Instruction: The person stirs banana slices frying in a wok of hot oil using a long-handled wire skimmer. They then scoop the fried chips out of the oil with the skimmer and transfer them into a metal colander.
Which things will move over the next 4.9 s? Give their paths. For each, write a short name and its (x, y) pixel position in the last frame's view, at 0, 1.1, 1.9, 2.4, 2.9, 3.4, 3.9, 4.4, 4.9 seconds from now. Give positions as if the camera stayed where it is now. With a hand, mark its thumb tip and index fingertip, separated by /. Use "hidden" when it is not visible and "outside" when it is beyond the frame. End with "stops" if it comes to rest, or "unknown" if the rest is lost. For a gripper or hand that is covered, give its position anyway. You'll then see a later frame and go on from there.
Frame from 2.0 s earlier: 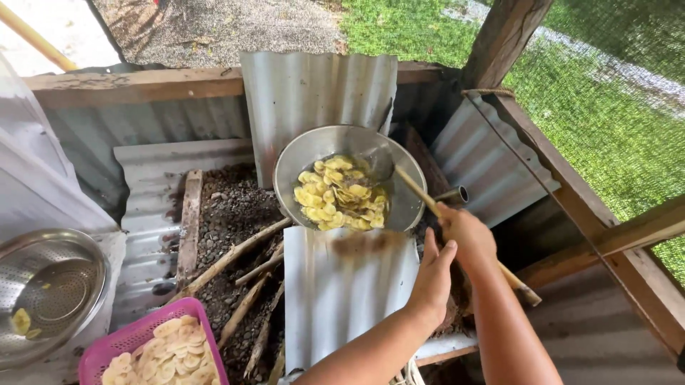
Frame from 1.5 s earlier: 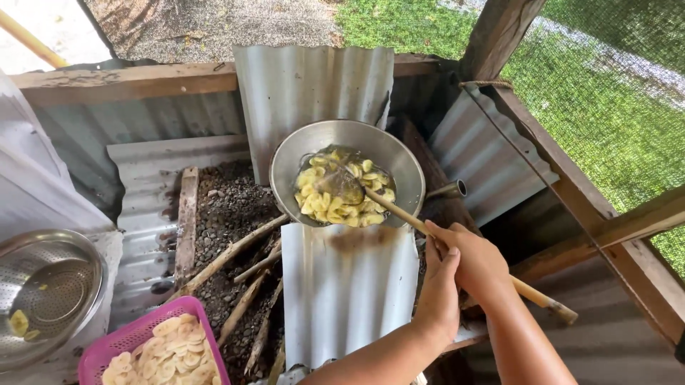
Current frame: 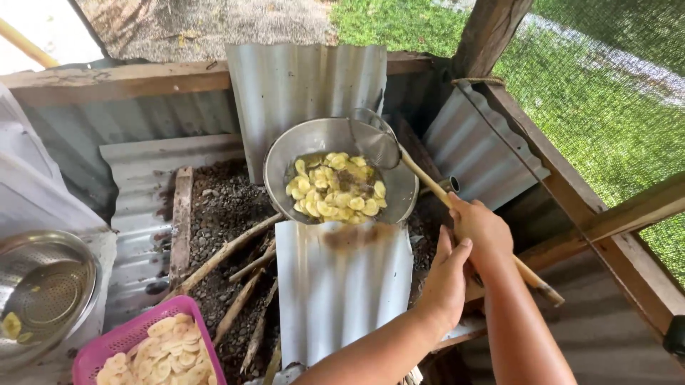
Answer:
long bamboo-handled wire skimmer: (424, 178) (426, 190) (429, 200) (435, 195) (403, 182) (392, 189) (392, 184) stops
steel colander with handle: (37, 297) (37, 297) (37, 297) (37, 297) (37, 297) (2, 308) (29, 290) (79, 261) (148, 238)
left hand: (466, 242)/(450, 227) (468, 262)/(454, 234) (48, 344)/(11, 349) unknown
right hand: (457, 213)/(453, 197) (476, 231)/(465, 211) (476, 241)/(471, 219) (477, 238)/(474, 218) (444, 221)/(438, 205) (428, 216)/(422, 201) (431, 211)/(425, 196) (430, 206)/(423, 191) (429, 206)/(420, 190)

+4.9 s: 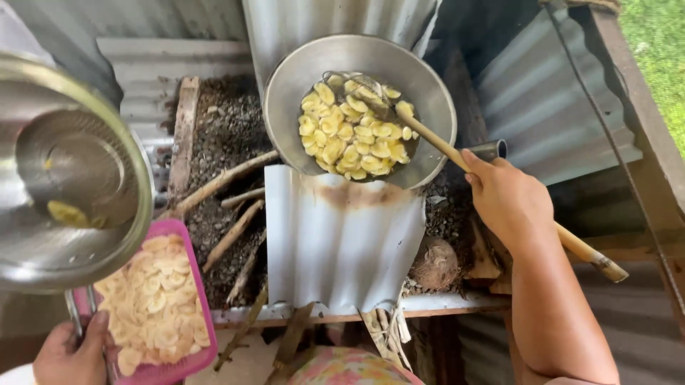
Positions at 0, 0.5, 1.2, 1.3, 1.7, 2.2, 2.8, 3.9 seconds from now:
long bamboo-handled wire skimmer: (428, 135) (428, 131) (429, 134) (430, 134) (431, 133) (440, 143) (437, 138) (452, 123)
steel colander with handle: (53, 173) (113, 162) (111, 174) (114, 173) (139, 178) (187, 191) (171, 189) (185, 124)
left hand: (103, 317)/(105, 331) (148, 318)/(145, 324) (163, 312)/(159, 316) (163, 312)/(160, 315) (177, 311)/(173, 314) (193, 325)/(186, 327) (191, 331)/(183, 334) (200, 267)/(200, 265)
right hand: (471, 176)/(465, 152) (475, 170)/(468, 148) (478, 173)/(469, 150) (480, 173)/(471, 151) (481, 174)/(472, 152) (485, 180)/(477, 157) (485, 178)/(477, 156) (490, 163)/(483, 141)

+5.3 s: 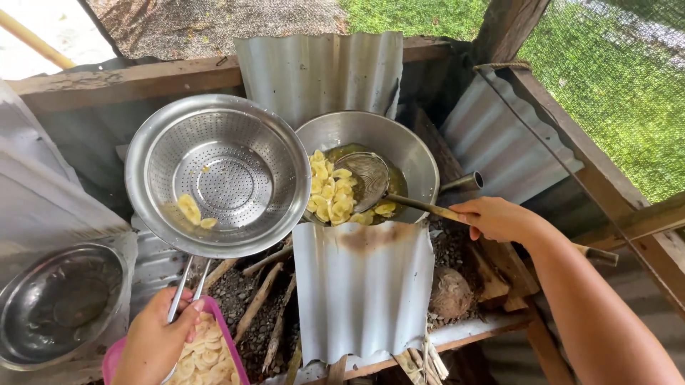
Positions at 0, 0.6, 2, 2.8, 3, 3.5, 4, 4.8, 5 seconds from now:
long bamboo-handled wire skimmer: (417, 205) (439, 173) (452, 165) (451, 150) (456, 166) (431, 203) (420, 204) (460, 134) (435, 146)
steel colander with handle: (218, 175) (227, 168) (303, 123) (278, 121) (276, 126) (265, 132) (261, 129) (299, 132) (324, 138)
batch of fried yellow banana slices: (334, 192) (341, 175) (312, 157) (294, 154) (292, 159) (285, 164) (282, 162) (320, 147) (327, 164)
left hand: (200, 305)/(192, 300) (210, 289)/(200, 286) (268, 224)/(263, 225) (244, 231)/(240, 231) (241, 233)/(237, 234) (230, 243)/(227, 244) (228, 243)/(224, 242) (262, 230)/(258, 231) (280, 230)/(277, 230)
right hand: (461, 216)/(449, 208) (492, 197)/(479, 185) (497, 204)/(479, 178) (508, 185)/(487, 164) (517, 196)/(491, 172) (487, 217)/(466, 204) (471, 213)/(458, 208) (536, 176)/(522, 157) (517, 202)/(492, 170)

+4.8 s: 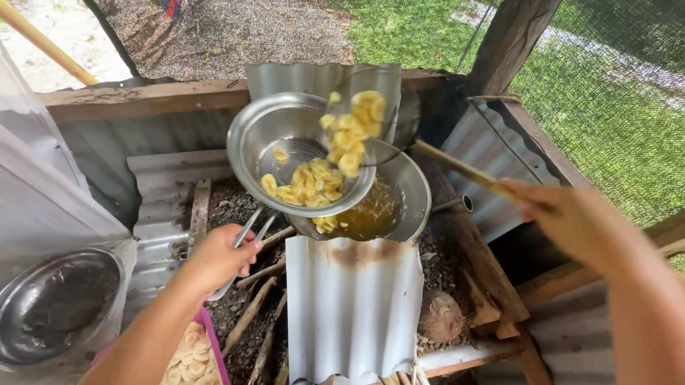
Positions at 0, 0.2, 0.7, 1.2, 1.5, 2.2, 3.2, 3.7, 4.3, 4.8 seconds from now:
long bamboo-handled wire skimmer: (452, 163) (426, 173) (467, 172) (411, 210) (408, 221) (442, 195) (398, 182) (393, 196) (458, 186) (416, 228)
steel colander with handle: (302, 154) (325, 161) (306, 150) (290, 143) (281, 143) (279, 150) (317, 160) (316, 163) (291, 154) (274, 143)
batch of fried yellow banana slices: (321, 169) (329, 185) (313, 176) (302, 170) (293, 172) (285, 178) (317, 187) (320, 187) (304, 174) (290, 165)
left hand: (261, 245)/(256, 246) (278, 246)/(275, 246) (265, 238)/(261, 238) (252, 237)/(247, 237) (245, 237)/(240, 238) (242, 244)/(236, 244) (275, 247)/(270, 246) (275, 250)/(270, 248) (256, 246)/(252, 245) (245, 242)/(241, 241)
right hand: (523, 205)/(511, 187) (503, 229)/(479, 197) (519, 222)/(501, 196) (444, 231)/(433, 218) (451, 236)/(439, 226) (500, 221)/(490, 214) (463, 236)/(443, 209) (456, 249)/(440, 224) (504, 224)/(487, 203) (461, 241)/(450, 235)

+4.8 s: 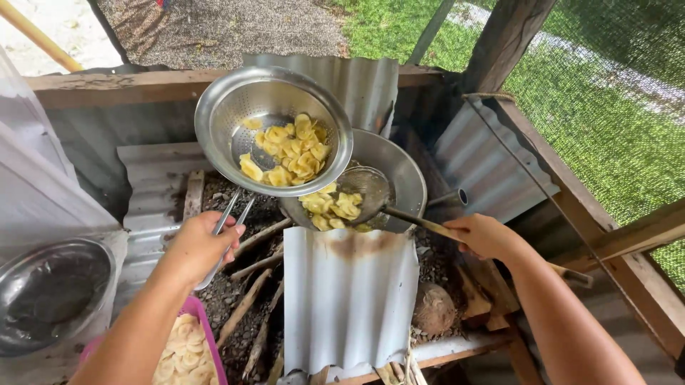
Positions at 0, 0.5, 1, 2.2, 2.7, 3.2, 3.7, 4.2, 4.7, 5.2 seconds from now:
long bamboo-handled wire skimmer: (412, 219) (434, 188) (411, 157) (390, 195) (449, 198) (401, 215) (438, 194) (438, 163) (478, 158) (423, 194)
steel colander with handle: (274, 130) (259, 136) (295, 153) (279, 122) (291, 124) (304, 122) (285, 123) (316, 147) (326, 144) (311, 122)
batch of fried yellow banana slices: (289, 153) (273, 157) (309, 158) (288, 145) (297, 146) (307, 145) (289, 146) (316, 165) (329, 164) (316, 145)
left hand: (244, 229)/(239, 229) (227, 233)/(222, 233) (254, 237)/(250, 236) (240, 217)/(236, 218) (256, 216)/(251, 219) (269, 216)/(262, 218) (252, 219)/(245, 219) (276, 230)/(269, 231) (286, 226)/(281, 227) (276, 216)/(269, 217)
right hand: (455, 232)/(445, 226) (485, 210)/(475, 203) (474, 197)/(452, 174) (430, 219)/(419, 206) (499, 225)/(484, 211) (443, 228)/(432, 222) (483, 213)/(474, 206) (498, 212)/(484, 190) (535, 225)/(515, 193) (461, 222)/(443, 205)

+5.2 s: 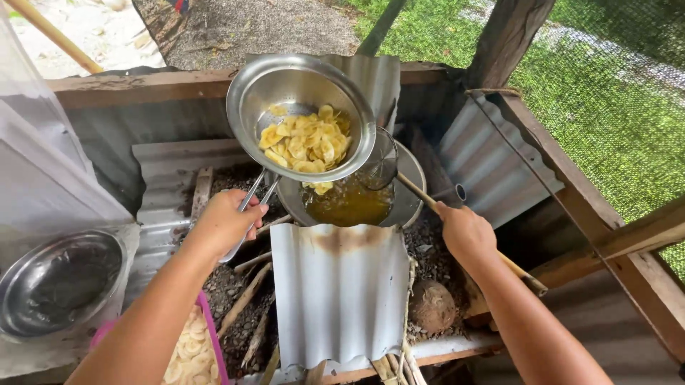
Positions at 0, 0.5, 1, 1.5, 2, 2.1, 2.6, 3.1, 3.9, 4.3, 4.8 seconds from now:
long bamboo-handled wire skimmer: (416, 190) (389, 208) (473, 163) (414, 160) (446, 179) (441, 185) (402, 213) (428, 186) (392, 211) (440, 187) (414, 160)
steel colander with handle: (301, 118) (290, 119) (284, 135) (308, 143) (289, 127) (286, 123) (281, 118) (270, 111) (266, 121) (269, 128) (297, 141)
batch of fried yellow banana slices: (306, 140) (295, 142) (288, 156) (309, 164) (294, 149) (291, 145) (286, 141) (277, 133) (275, 143) (276, 150) (301, 162)
left hand: (266, 209)/(260, 210) (257, 210)/(252, 211) (248, 221)/(243, 222) (266, 221)/(261, 222) (253, 212)/(248, 213) (251, 211)/(245, 212) (241, 209)/(235, 210) (234, 205)/(229, 205) (231, 215)/(226, 215) (232, 218)/(226, 218) (255, 223)/(250, 223)
right hand: (454, 219)/(437, 202) (427, 222)/(418, 214) (526, 198)/(515, 184) (483, 215)/(458, 185) (495, 218)/(476, 194) (487, 227)/(469, 201) (449, 232)/(438, 220) (471, 209)/(463, 201) (432, 225)/(422, 219) (490, 211)/(479, 203) (472, 208)/(459, 184)

